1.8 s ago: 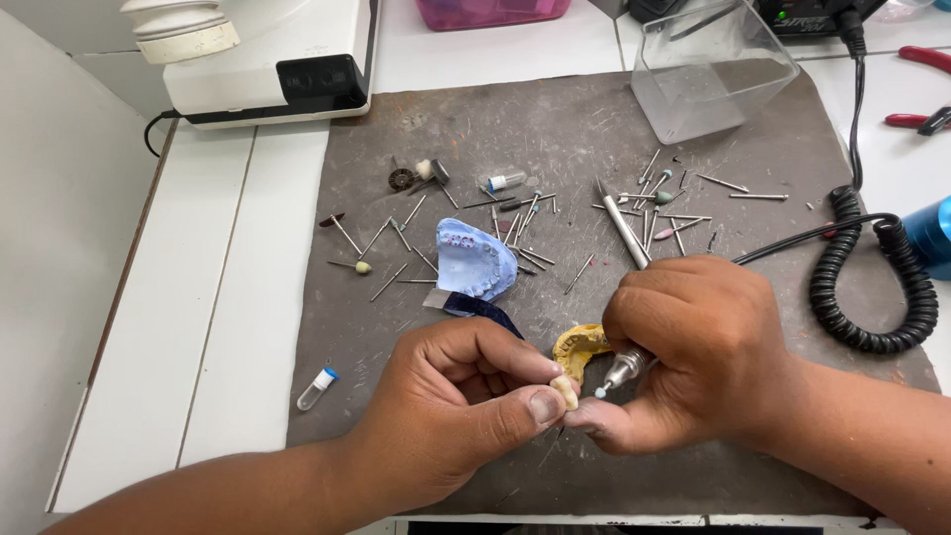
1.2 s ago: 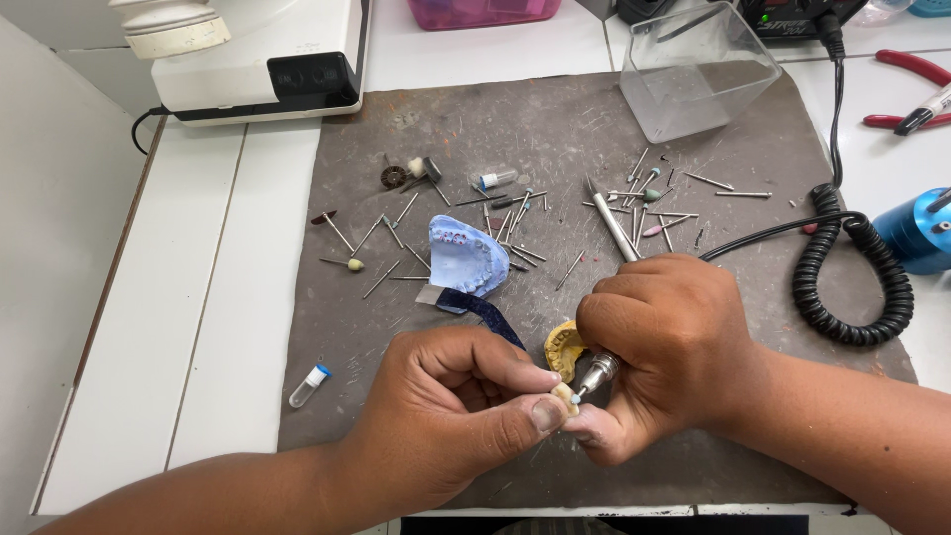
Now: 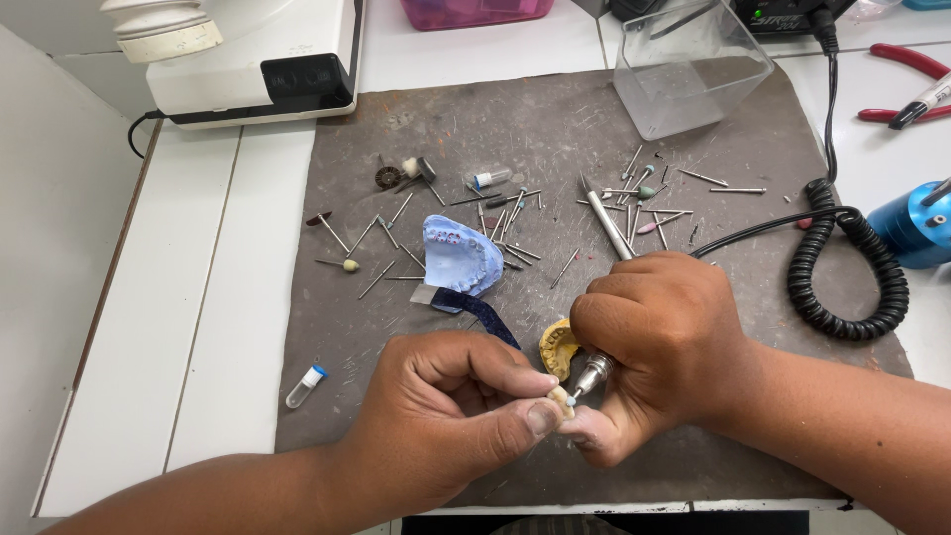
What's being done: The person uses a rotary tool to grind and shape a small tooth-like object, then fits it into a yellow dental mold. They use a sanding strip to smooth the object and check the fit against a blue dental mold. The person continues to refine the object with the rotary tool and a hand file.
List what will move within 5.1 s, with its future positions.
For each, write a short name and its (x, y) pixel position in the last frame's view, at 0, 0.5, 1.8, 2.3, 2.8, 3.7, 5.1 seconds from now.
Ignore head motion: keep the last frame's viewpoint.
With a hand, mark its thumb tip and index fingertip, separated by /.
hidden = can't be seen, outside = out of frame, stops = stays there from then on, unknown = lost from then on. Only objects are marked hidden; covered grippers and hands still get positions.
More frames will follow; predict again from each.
left hand: (533, 415)/(534, 396) (536, 420)/(540, 402) (533, 427)/(535, 408) (538, 430)/(538, 415) (527, 411)/(524, 391) (531, 420)/(532, 402) (524, 425)/(526, 404)
right hand: (549, 425)/(621, 351) (546, 439)/(615, 344) (540, 442)/(611, 345) (546, 439)/(614, 342) (538, 419)/(620, 344) (540, 434)/(621, 347) (535, 434)/(621, 345)

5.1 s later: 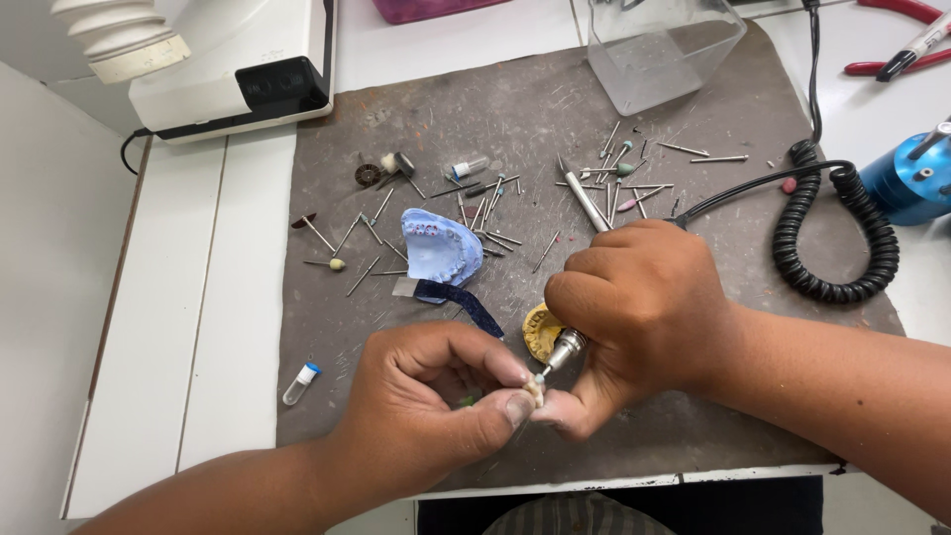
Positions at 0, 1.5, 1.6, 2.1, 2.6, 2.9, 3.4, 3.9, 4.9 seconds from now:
small tooth-like dental crown: (533, 389) (539, 306) (542, 308) (585, 286) (561, 318) (564, 323) (574, 324) (570, 329) (577, 335)
black and silver rotary tool: (569, 345) (622, 208) stops
yellow dental mold: (538, 328) (538, 328) (538, 328) (546, 346) (546, 360) stops
left hand: (511, 406)/(513, 385) (534, 316)/(515, 308) (535, 325)/(513, 314) (535, 405)/(517, 330) (549, 402)/(502, 337) (561, 396)/(516, 327) (516, 348)/(521, 328) (528, 365)/(528, 336) (535, 361)/(532, 326)
right hand: (521, 414)/(602, 322) (549, 325)/(530, 289) (556, 319)/(540, 294) (594, 301)/(586, 274) (586, 333)/(567, 312) (587, 339)/(573, 325) (604, 323)/(593, 316) (595, 328)/(584, 326) (636, 337)/(585, 328)

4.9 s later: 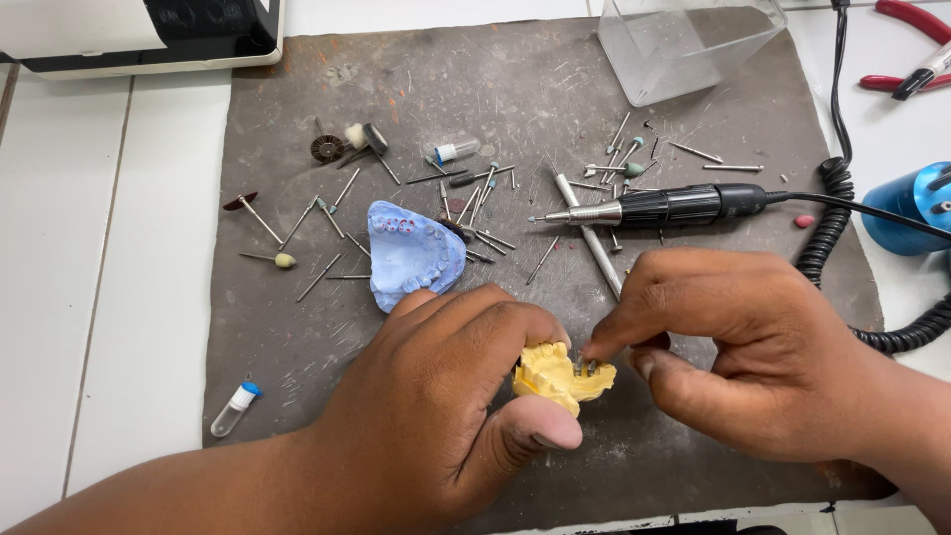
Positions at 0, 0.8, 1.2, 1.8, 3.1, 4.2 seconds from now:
small tooth-like dental crown: (591, 357) (643, 321) (644, 315) (644, 322) (647, 334) (596, 354)
yellow dental mold: (559, 379) (576, 370) (579, 369) (588, 366) (575, 360) (572, 383)
left hand: (594, 427)/(553, 353) (599, 476)/(571, 327) (604, 479)/(584, 325) (592, 461)/(596, 343) (596, 436)/(565, 318) (590, 465)/(568, 352)
right hand: (661, 365)/(602, 350) (675, 337)/(655, 306) (678, 326)/(666, 303) (681, 336)/(668, 311) (686, 339)/(673, 314) (629, 353)/(601, 332)

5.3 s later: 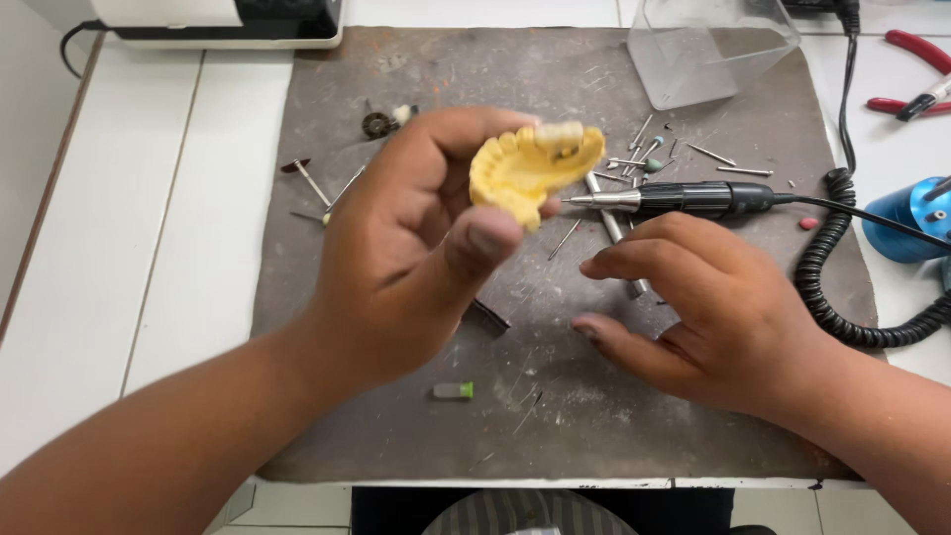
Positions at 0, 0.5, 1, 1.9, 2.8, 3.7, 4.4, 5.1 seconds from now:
small tooth-like dental crown: (559, 135) (515, 166) (523, 234) (556, 279) (516, 289) (462, 422) stops
yellow dental mold: (529, 171) (444, 230) (473, 249) (539, 280) (537, 295) (407, 360) (420, 404) (376, 462)
dark blue sanding strip: (492, 315) (411, 377) (706, 101) (739, 150) (853, 153) (595, 211) (589, 251) (608, 199)
left hand: (493, 242)/(522, 157) (462, 241)/(517, 157) (387, 190)/(536, 168) (464, 300)/(576, 210) (530, 280)/(541, 222) (519, 288)/(538, 292) (399, 434)/(449, 388) (403, 427)/(433, 411)
right hand: (587, 329)/(597, 272) (483, 362)/(489, 335) (775, 121)/(793, 103) (745, 190)/(777, 155) (723, 210)/(753, 193) (663, 252)/(678, 232) (675, 296)/(684, 259) (657, 242)/(676, 198)

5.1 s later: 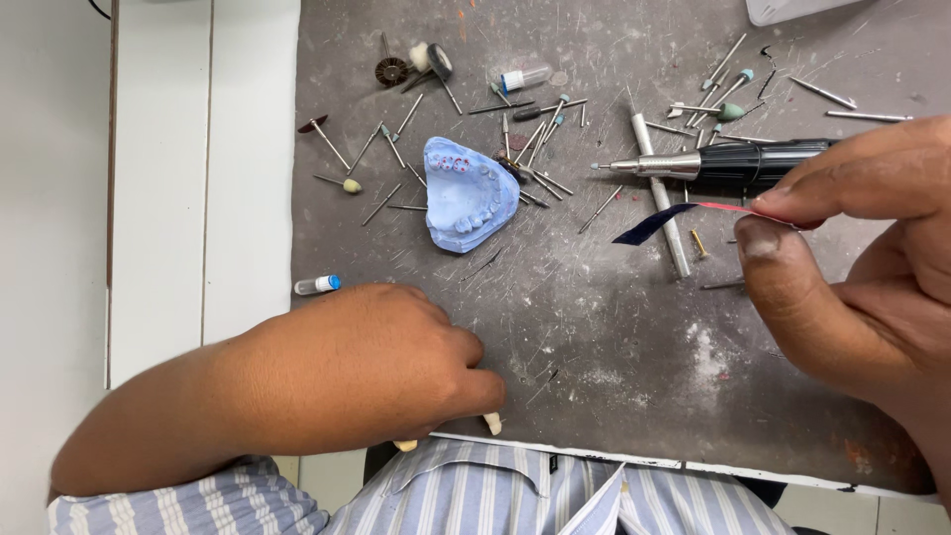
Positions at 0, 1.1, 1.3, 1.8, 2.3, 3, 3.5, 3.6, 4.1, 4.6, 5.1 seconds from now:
small tooth-like dental crown: (492, 422) hidden hidden (668, 214) (655, 231) (677, 258) (650, 241) (658, 231) (639, 270) (622, 277) (616, 305)
yellow dental mold: (406, 443) (489, 320) (469, 274) (487, 298) (529, 312) (548, 319) (540, 299) (533, 292) (512, 314) (514, 270) (512, 308)
dark blue sanding strip: (666, 217) (644, 270) stops
left hand: (432, 415)/(464, 400) (486, 298)/(496, 274) (471, 254)/(503, 232) (504, 259)/(573, 261) (498, 372)/(603, 274) (529, 398)/(602, 270) (515, 381)/(597, 253) (495, 353)/(586, 248) (490, 380)/(561, 267) (462, 258)/(577, 273) (455, 287)/(569, 319)
right hand: (759, 238)/(802, 179) (548, 477)/(488, 449) (534, 478)/(532, 446) (680, 241)/(674, 213) (665, 266)/(653, 225) (722, 279)/(685, 254) (684, 270)/(639, 215) (689, 267)/(641, 205) (669, 299)/(630, 238) (654, 322)/(625, 259) (637, 365)/(633, 327)

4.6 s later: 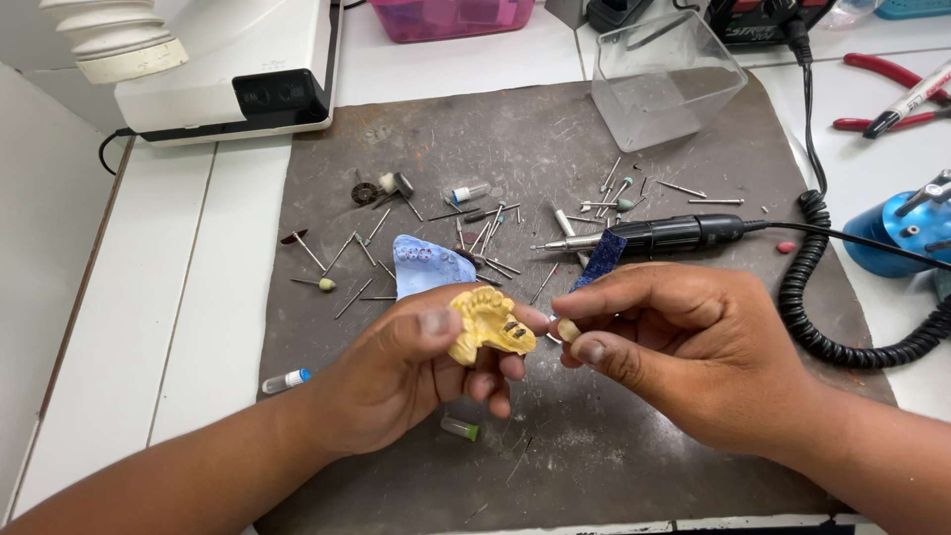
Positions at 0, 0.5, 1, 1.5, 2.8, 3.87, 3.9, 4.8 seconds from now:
small tooth-like dental crown: (568, 330) (566, 345) (552, 353) (551, 343) (544, 343) (547, 387) (546, 386) (548, 403)
yellow dental mold: (487, 325) (489, 352) (506, 352) (509, 357) (515, 364) (520, 426) (520, 425) (518, 440)
left hand: (452, 307)/(534, 326) (449, 326)/(534, 358) (469, 344)/(547, 349) (488, 369)/(549, 347) (502, 382)/(553, 354) (518, 441)/(535, 371) (516, 438)/(535, 370) (522, 454)/(541, 389)
right hand: (597, 353)/(567, 312) (590, 381)/(582, 351) (581, 395)/(569, 365) (585, 378)/(571, 351) (569, 374)/(561, 348) (559, 443)/(570, 378) (558, 442)/(570, 376) (555, 451)/(569, 399)

